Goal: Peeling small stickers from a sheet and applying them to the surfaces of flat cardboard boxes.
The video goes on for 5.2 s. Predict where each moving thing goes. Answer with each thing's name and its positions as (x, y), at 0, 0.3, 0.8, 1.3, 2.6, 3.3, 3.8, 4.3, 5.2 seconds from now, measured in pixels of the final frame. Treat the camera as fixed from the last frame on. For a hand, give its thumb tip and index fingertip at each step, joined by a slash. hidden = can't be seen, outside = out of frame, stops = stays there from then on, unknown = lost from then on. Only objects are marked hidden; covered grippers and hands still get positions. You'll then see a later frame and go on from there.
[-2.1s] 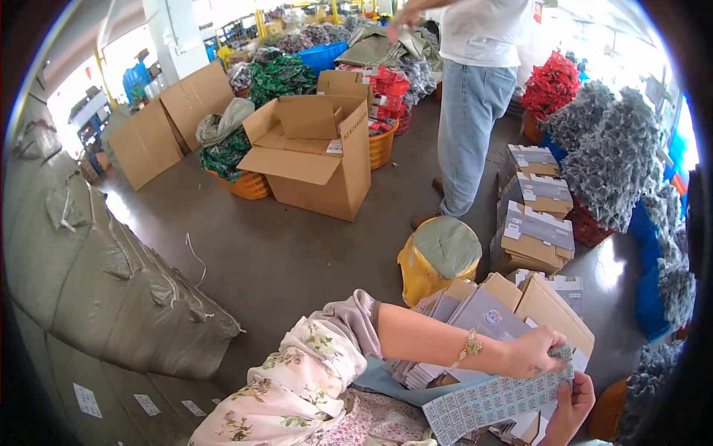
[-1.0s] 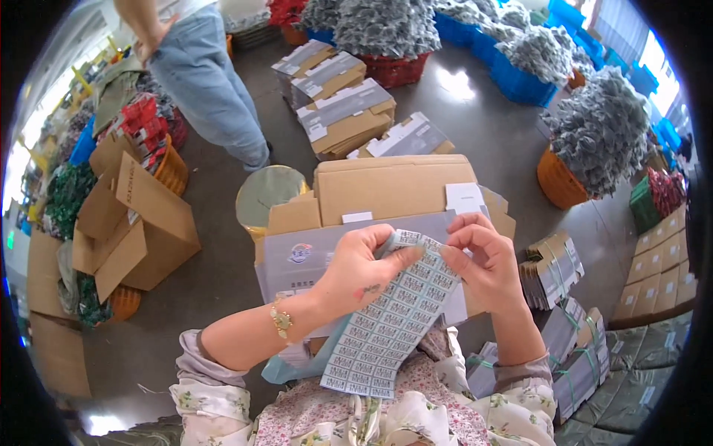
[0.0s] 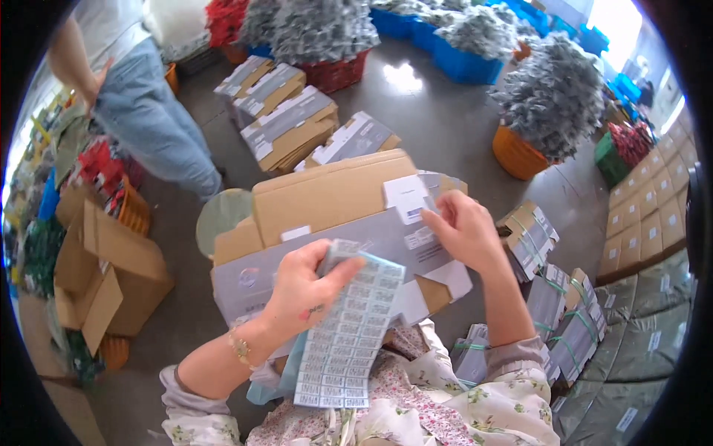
blue-backed sticker sheet: (348, 329) (340, 324) (338, 314) (347, 319) (329, 338) (342, 335) (323, 334) (320, 319) (345, 326)
flat grey and brown cardboard box: (334, 234) (344, 235) (457, 181) (450, 204) (450, 204) hidden hidden hidden hidden
flat grey and brown cardboard box: hidden hidden (340, 234) (340, 234) (340, 234) (337, 236) (375, 187) (405, 194) (454, 207)
small white sticker: (419, 237) (398, 233) hidden hidden hidden hidden hidden hidden hidden
small white sticker: hidden hidden hidden hidden (413, 238) (424, 226) hidden hidden hidden
left hand: (360, 265)/(357, 269) (339, 265)/(334, 268) (327, 248)/(321, 252) (344, 263)/(334, 264) (341, 287)/(333, 292) (352, 283)/(333, 278) (322, 264)/(318, 264) (319, 251)/(312, 234) (343, 279)/(336, 284)
right hand: (427, 214)/(441, 213) (413, 212)/(423, 207) (484, 219)/(483, 219) (366, 273)/(363, 262) (424, 233)/(432, 228) (426, 213)/(443, 207) (469, 186)/(463, 189) (465, 207)/(460, 201) (422, 233)/(429, 228)

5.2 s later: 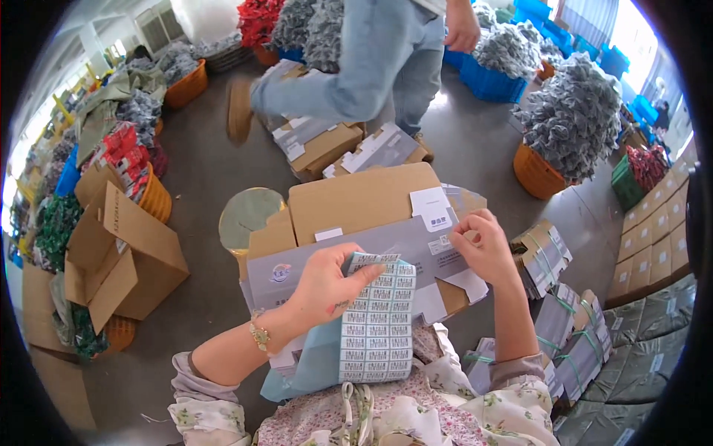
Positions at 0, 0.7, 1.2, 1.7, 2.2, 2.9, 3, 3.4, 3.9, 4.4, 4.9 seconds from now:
blue-backed sticker sheet: (377, 318) (371, 301) (381, 281) (383, 281) (388, 288) (392, 285) (390, 287) (376, 304) (379, 313) (390, 319) (383, 322)
flat grey and brown cardboard box: (359, 240) (404, 236) (464, 166) (492, 238) stops
left hand: (380, 272)/(372, 276) (356, 267)/(348, 266) (356, 259)/(351, 260) (367, 259)/(357, 267) (370, 264)/(355, 271) (376, 266)/(362, 272) (374, 268)/(362, 273) (356, 266)/(350, 267) (376, 269)/(373, 264) (401, 272)/(395, 276) (393, 276)/(387, 279)
right hand: (454, 237)/(460, 233) (443, 232)/(460, 223) (497, 218)/(498, 216) (483, 235)/(490, 235) (463, 226)/(457, 224) (458, 229)/(450, 228) (458, 229)/(449, 228) (462, 227)/(458, 222) (463, 244)/(456, 235) (441, 249)/(441, 246) (450, 243)/(463, 236)

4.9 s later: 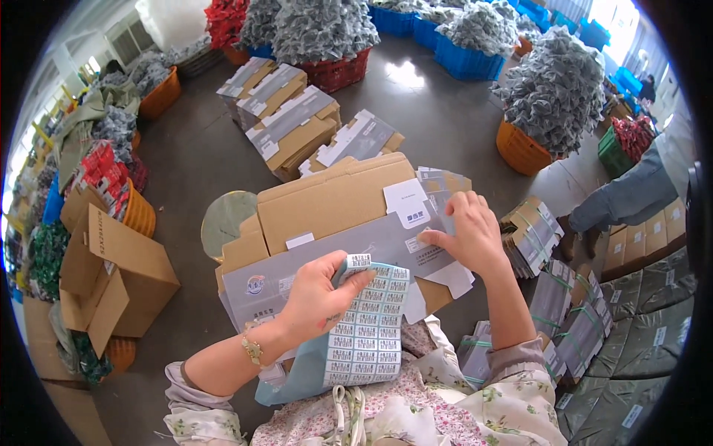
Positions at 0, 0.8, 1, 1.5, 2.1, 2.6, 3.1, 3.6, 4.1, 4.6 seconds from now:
blue-backed sticker sheet: (365, 326) (378, 296) (379, 292) (389, 287) (399, 301) (375, 331) (371, 337) (374, 335) (384, 318) (395, 314)
flat grey and brown cardboard box: (340, 236) (363, 209) (406, 159) (461, 193) (461, 193) (461, 193) (461, 193) (461, 193) (461, 193) hidden
flat grey and brown cardboard box: hidden hidden (360, 229) (360, 229) (360, 229) (360, 229) (360, 229) (360, 229) (380, 226) (455, 148)
small white sticker: (416, 243) (422, 225) hidden hidden hidden hidden hidden hidden hidden hidden
small white sticker: (359, 261) (333, 268) (339, 268) (361, 257) (437, 224) (481, 204) (447, 205) (422, 237) (411, 234) hidden
left hand: (371, 277)/(366, 280) (354, 283)/(351, 277) (354, 286)/(353, 276) (373, 275)/(373, 268) (401, 278)/(391, 285) (384, 291)/(379, 293) (386, 296)/(382, 295) (389, 292)/(385, 293) (380, 290)/(367, 297) (378, 295)/(363, 304)
right hand: (432, 235)/(446, 225) (447, 216)/(445, 199) (486, 204)/(484, 195) (452, 219)/(446, 215) (405, 268)/(408, 264) (483, 229)/(486, 216) (450, 235)/(454, 219) (431, 230)/(443, 221) (423, 217)/(437, 207) (492, 213)/(486, 215)

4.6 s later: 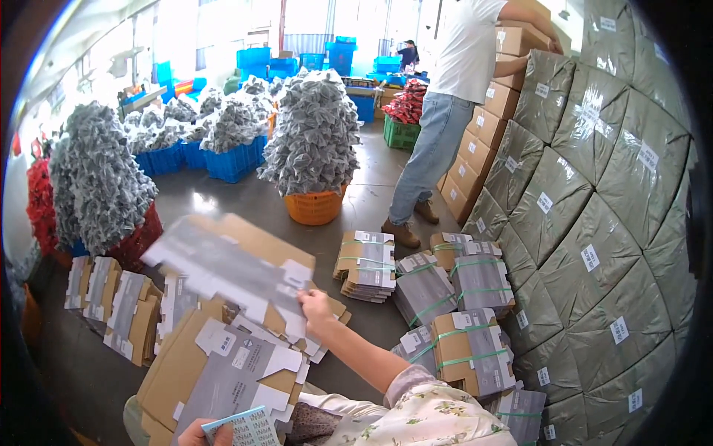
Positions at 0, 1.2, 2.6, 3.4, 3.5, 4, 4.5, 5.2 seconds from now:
blue-backed sticker sheet: (250, 429) (243, 418) (245, 433) (259, 441) (260, 442) (252, 443) (242, 436) outside
flat grey and brown cardboard box: (232, 268) (291, 308) (291, 308) (291, 308) (291, 308) hidden hidden hidden
flat grey and brown cardboard box: (221, 379) (221, 379) (221, 379) (221, 379) (221, 379) (201, 375) (218, 334) (218, 334)
small white sticker: hidden hidden (238, 386) (247, 355) (250, 355) (259, 333) hidden hidden
left hand: (224, 426)/(225, 436) (215, 400)/(220, 405) (214, 399)/(214, 397) (240, 409)/(237, 413) (240, 409)/(237, 413) (235, 419)/(231, 421) (217, 402)/(217, 397) (235, 414)/(234, 420)
right hand: (296, 290)/(295, 295) (234, 398)/(229, 388) (242, 382)/(235, 372) (249, 346)/(248, 337) (250, 344)/(251, 334) (261, 321)/(258, 317) (299, 305)/(297, 304) (257, 357)/(261, 344)

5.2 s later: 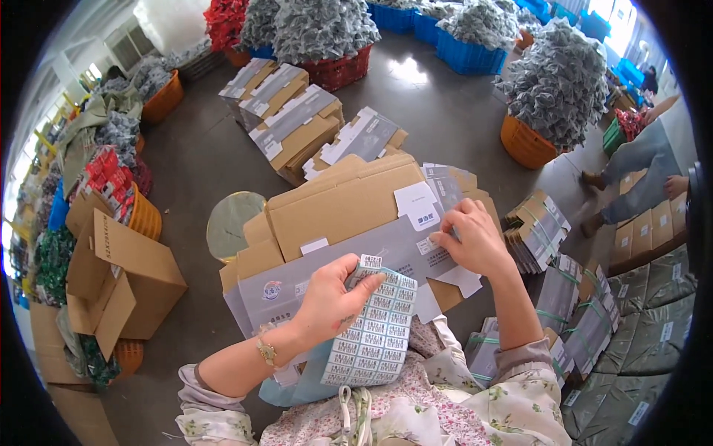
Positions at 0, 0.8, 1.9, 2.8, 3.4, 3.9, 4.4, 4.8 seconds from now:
blue-backed sticker sheet: (371, 329) (377, 327) (374, 330) (379, 311) (385, 317) (385, 327) (388, 326) (381, 324)
flat grey and brown cardboard box: (345, 240) (388, 213) (458, 192) hidden hidden hidden hidden hidden
flat grey and brown cardboard box: hidden hidden (344, 241) (461, 170) (465, 202) stops
flat grey and brown cardboard box: hidden hidden hidden (348, 241) (348, 241) (348, 241) (348, 241) (373, 235)
small white sticker: (427, 245) (456, 225) hidden hidden hidden hidden hidden hidden
small white sticker: (371, 262) (352, 265) (427, 246) hidden hidden hidden hidden hidden
small white sticker: hidden hidden hidden hidden (408, 259) (424, 243) (432, 242) (417, 244)
left hand: (380, 280)/(370, 284) (369, 284)/(365, 280) (393, 278)/(387, 278) (372, 280)/(365, 255) (390, 274)/(387, 273) (385, 286)/(378, 287) (386, 285)/(380, 286) (374, 288)/(367, 285)
right hand: (438, 240)/(451, 231) (475, 212)/(473, 203) (440, 240)/(448, 230) (502, 212)/(502, 209) (427, 257)/(422, 251) (440, 232)/(451, 227) (441, 224)/(454, 223) (428, 228)/(441, 221)

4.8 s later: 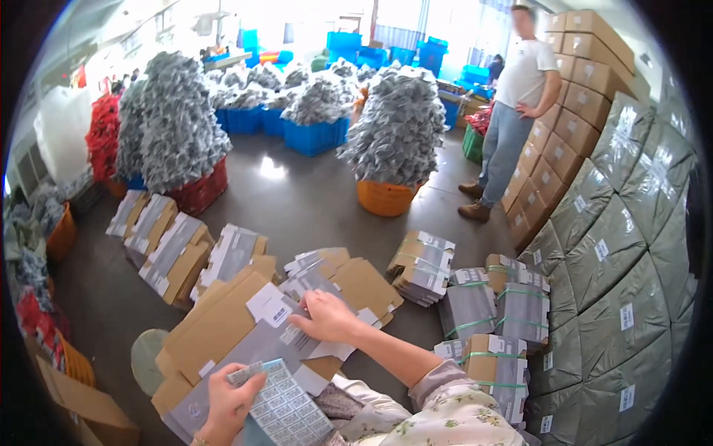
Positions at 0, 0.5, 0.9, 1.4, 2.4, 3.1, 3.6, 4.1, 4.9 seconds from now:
blue-backed sticker sheet: (284, 406) (271, 397) (278, 388) (293, 403) (293, 406) (274, 393) (275, 400) (282, 410) (278, 395)
flat grey and brown cardboard box: (245, 340) (325, 261) (313, 286) (313, 286) (313, 286) hidden hidden hidden hidden
flat grey and brown cardboard box: hidden (230, 345) (230, 345) (230, 345) (230, 345) (285, 257) (305, 288) (305, 288) hidden
flat grey and brown cardboard box: hidden hidden hidden hidden hidden (250, 351) (250, 351) (250, 351) (266, 323)
small white sticker: hidden hidden hidden (272, 345) (294, 330) hidden hidden hidden hidden
small white sticker: hidden hidden hidden hidden hidden hidden (246, 359) (311, 341) hidden
left hand: (263, 380)/(258, 379) (239, 373)/(235, 369) (249, 361)/(250, 364) (272, 373)/(272, 380) (271, 374)/(267, 382) (252, 378)/(248, 375) (261, 368)/(259, 362) (266, 380)/(264, 378) (258, 359)/(254, 355)
right hand: (292, 318)/(303, 307) (371, 283)/(371, 281) (317, 304)/(311, 300) (282, 340)/(284, 338) (293, 322)/(306, 304) (364, 275)/(365, 263) (296, 326)/(292, 324) (313, 332)/(319, 324) (352, 288)/(351, 279)

